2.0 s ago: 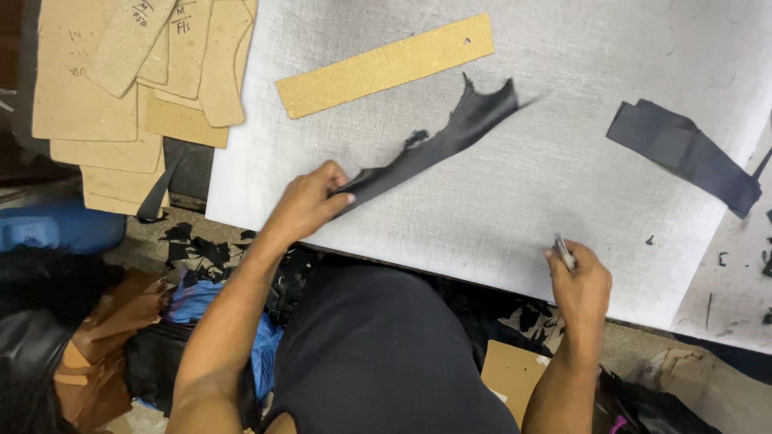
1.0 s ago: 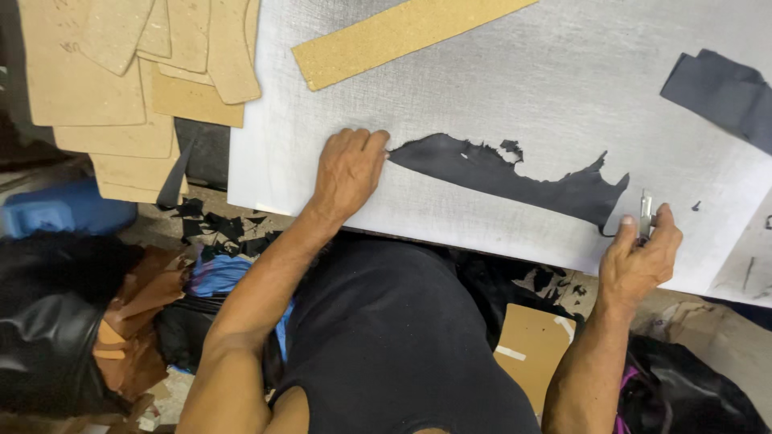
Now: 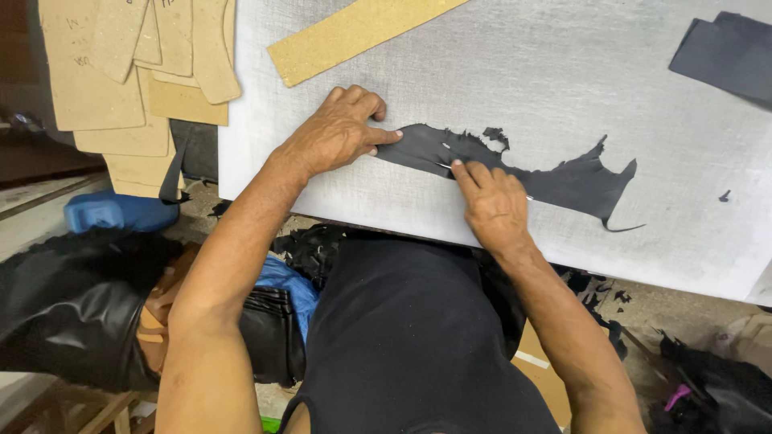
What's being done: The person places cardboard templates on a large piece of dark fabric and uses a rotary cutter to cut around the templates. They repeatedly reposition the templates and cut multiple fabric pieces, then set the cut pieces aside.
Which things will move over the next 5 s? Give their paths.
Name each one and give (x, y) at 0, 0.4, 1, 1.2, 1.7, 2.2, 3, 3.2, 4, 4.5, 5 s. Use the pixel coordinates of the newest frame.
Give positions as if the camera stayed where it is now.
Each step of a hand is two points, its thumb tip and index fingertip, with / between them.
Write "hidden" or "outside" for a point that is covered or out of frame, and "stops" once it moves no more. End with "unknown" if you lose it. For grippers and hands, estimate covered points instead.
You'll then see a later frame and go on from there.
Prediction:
small metal cutting knife: (470, 176) (526, 192) (623, 228) (589, 209) (401, 144) (460, 160) (616, 219) (602, 228) (597, 228) (600, 233) (613, 229)
left hand: (372, 154)/(399, 140) (347, 151)/(375, 138) (348, 155)/(374, 139) (350, 152)/(372, 132) (369, 152)/(393, 130) (373, 137)/(391, 128) (350, 150)/(369, 138) (345, 150)/(364, 136) (566, 209)/(574, 192) (567, 214)/(566, 201) (578, 217)/(574, 209)
right hand: (479, 186)/(459, 161) (535, 203)/(513, 180) (641, 236)/(624, 220) (595, 222)/(590, 205) (410, 154)/(395, 133) (467, 170)/(451, 147) (627, 229)/(610, 208) (612, 236)/(606, 215) (608, 242)/(596, 223) (613, 244)/(600, 222) (620, 242)/(605, 222)

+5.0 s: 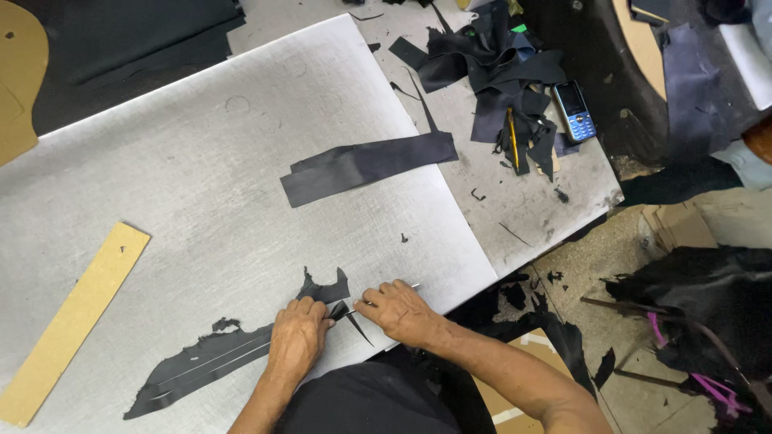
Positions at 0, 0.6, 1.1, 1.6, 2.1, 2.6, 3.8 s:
ragged dark fabric scrap: (241, 345) (241, 345) (241, 345) (241, 345) (191, 379) (231, 354) (461, 378)
small metal cutting knife: (364, 306) (366, 292) (432, 121) (365, 226) (304, 320) (343, 290) (465, 218)
bunch of narrow dark fabric strips: hidden (258, 351) (391, 173) hidden hidden hidden hidden
left hand: (332, 321)/(325, 319) (339, 310)/(330, 301) (287, 337)/(293, 330) (112, 396)/(112, 391) (119, 425)/(104, 432) (120, 392)/(113, 393) (156, 362)/(146, 368)
right hand: (377, 311)/(356, 305) (353, 295)/(351, 283) (417, 117)/(425, 122) (371, 134)/(378, 127) (303, 327)/(313, 324) (337, 288)/(347, 279) (455, 224)/(462, 216)

